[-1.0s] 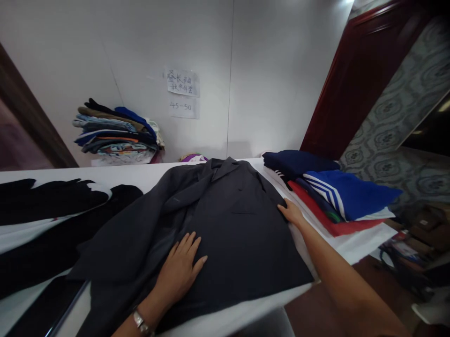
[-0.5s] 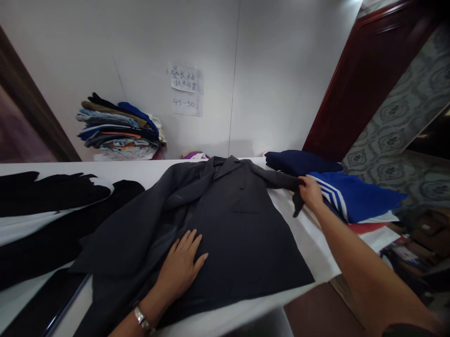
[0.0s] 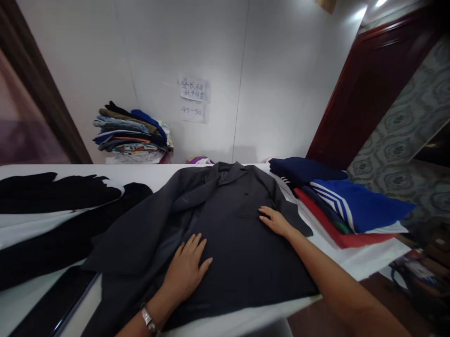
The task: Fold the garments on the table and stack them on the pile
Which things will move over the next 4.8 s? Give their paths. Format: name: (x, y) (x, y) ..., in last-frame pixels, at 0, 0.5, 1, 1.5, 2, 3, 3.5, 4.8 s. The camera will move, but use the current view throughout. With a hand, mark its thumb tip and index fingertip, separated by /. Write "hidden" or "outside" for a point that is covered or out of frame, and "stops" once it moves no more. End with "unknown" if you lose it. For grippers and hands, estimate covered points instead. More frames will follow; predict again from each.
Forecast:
left hand: (208, 257)/(207, 240) (209, 258)/(208, 240) (208, 259)/(208, 242) (152, 232)/(148, 223) (168, 223)/(166, 214) (224, 224)/(222, 219) (193, 245)/(187, 244) (229, 306)/(228, 304)
right hand: (262, 215)/(259, 208) (254, 204)/(256, 193) (237, 205)/(240, 198) (241, 206)/(240, 202) (242, 205)/(240, 202) (243, 204)/(240, 201) (243, 205)/(240, 202) (220, 178)/(222, 179)

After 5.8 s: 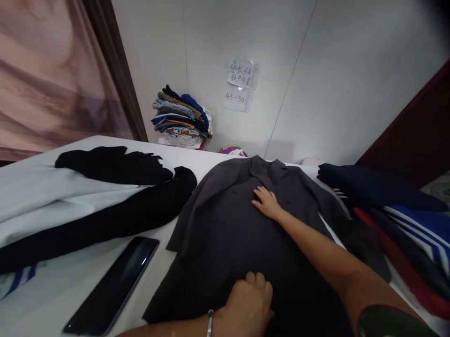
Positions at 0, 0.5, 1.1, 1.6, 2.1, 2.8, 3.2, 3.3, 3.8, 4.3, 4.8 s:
dark gray suit jacket: (250, 232) (248, 235) (258, 236) (257, 232) (261, 234) (247, 231) (249, 233) (252, 234) (256, 231) (257, 235) (254, 229)
right hand: (254, 198)/(254, 189) (265, 248)/(259, 231) (283, 250)/(278, 233) (293, 243)/(286, 230) (290, 218)/(286, 210) (263, 170)/(265, 172) (264, 175)/(266, 174) (262, 177)/(265, 172) (260, 206)/(259, 198) (266, 217)/(265, 208) (267, 220)/(264, 210)

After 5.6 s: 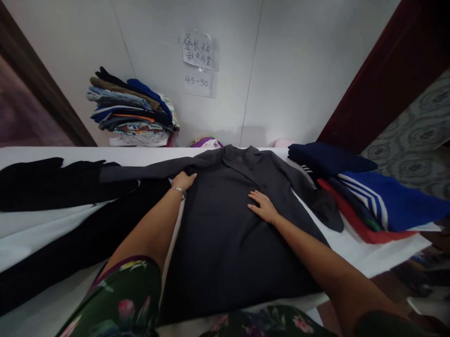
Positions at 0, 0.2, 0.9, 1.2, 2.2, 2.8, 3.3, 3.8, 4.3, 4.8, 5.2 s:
dark gray suit jacket: (231, 217) (232, 212) (237, 216) (240, 216) (234, 216) (240, 216) stops
left hand: (196, 176)/(188, 177) (199, 189)/(189, 187) (196, 240)/(184, 230) (189, 250)/(183, 231) (184, 252)/(178, 234) (187, 256)/(179, 235) (195, 196)/(183, 194) (199, 173)/(189, 176) (212, 176)/(199, 173) (243, 194)/(236, 184) (243, 194)/(236, 184)
right hand: (248, 205)/(247, 196) (253, 200)/(250, 194) (272, 245)/(269, 224) (276, 262)/(265, 244) (256, 242)/(250, 222) (278, 197)/(280, 189) (278, 197)/(279, 191) (278, 197)/(279, 191) (277, 196)/(279, 189) (275, 187)/(275, 181) (258, 178)/(261, 173)

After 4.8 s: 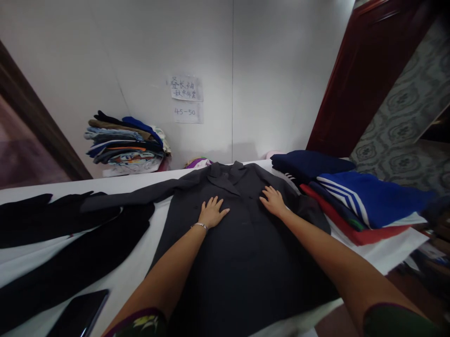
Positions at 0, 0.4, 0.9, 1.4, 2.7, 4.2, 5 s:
dark gray suit jacket: (229, 236) (229, 236) (223, 228) (225, 225) (233, 231) (230, 236) (230, 236)
left hand: (228, 209)/(223, 200) (228, 209)/(222, 200) (227, 208)/(222, 199) (227, 208)/(222, 199) (246, 201)/(238, 195) (246, 197)/(240, 191) (199, 195)/(199, 190)
right hand: (260, 198)/(261, 192) (244, 191)/(248, 186) (284, 199)/(284, 187) (317, 211)/(312, 205) (334, 218)/(330, 209) (261, 204)/(262, 196) (262, 206)/(264, 198)

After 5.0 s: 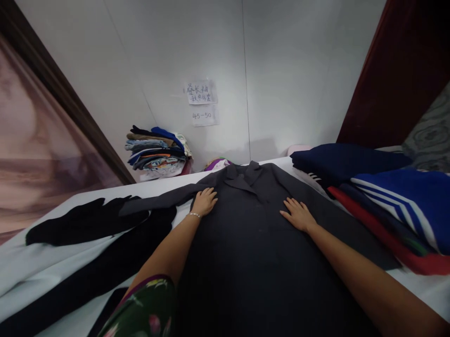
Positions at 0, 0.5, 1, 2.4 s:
left hand: (214, 198)/(215, 193) (213, 195)/(206, 190) unknown
right hand: (280, 212)/(283, 202) (281, 211)/(283, 202) (280, 210)/(283, 200) (340, 231)/(332, 229)

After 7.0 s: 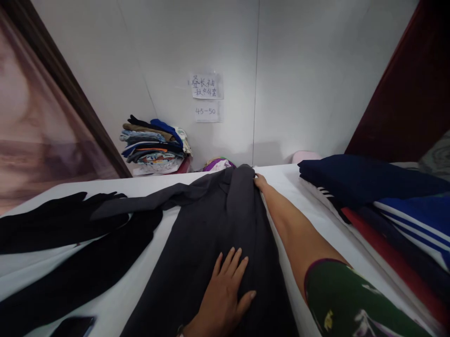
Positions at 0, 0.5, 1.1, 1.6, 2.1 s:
dark gray suit jacket: (221, 248) (227, 249) (220, 265) (220, 265) (215, 270)
left hand: (250, 294)/(250, 260) (255, 291)/(251, 258) (257, 289)/(251, 258) outside/(222, 319) outside/(255, 331)
right hand: (252, 179)/(252, 177) (260, 195)/(259, 187) (256, 236)/(257, 223) (271, 309)/(265, 276) (261, 234)/(259, 219)

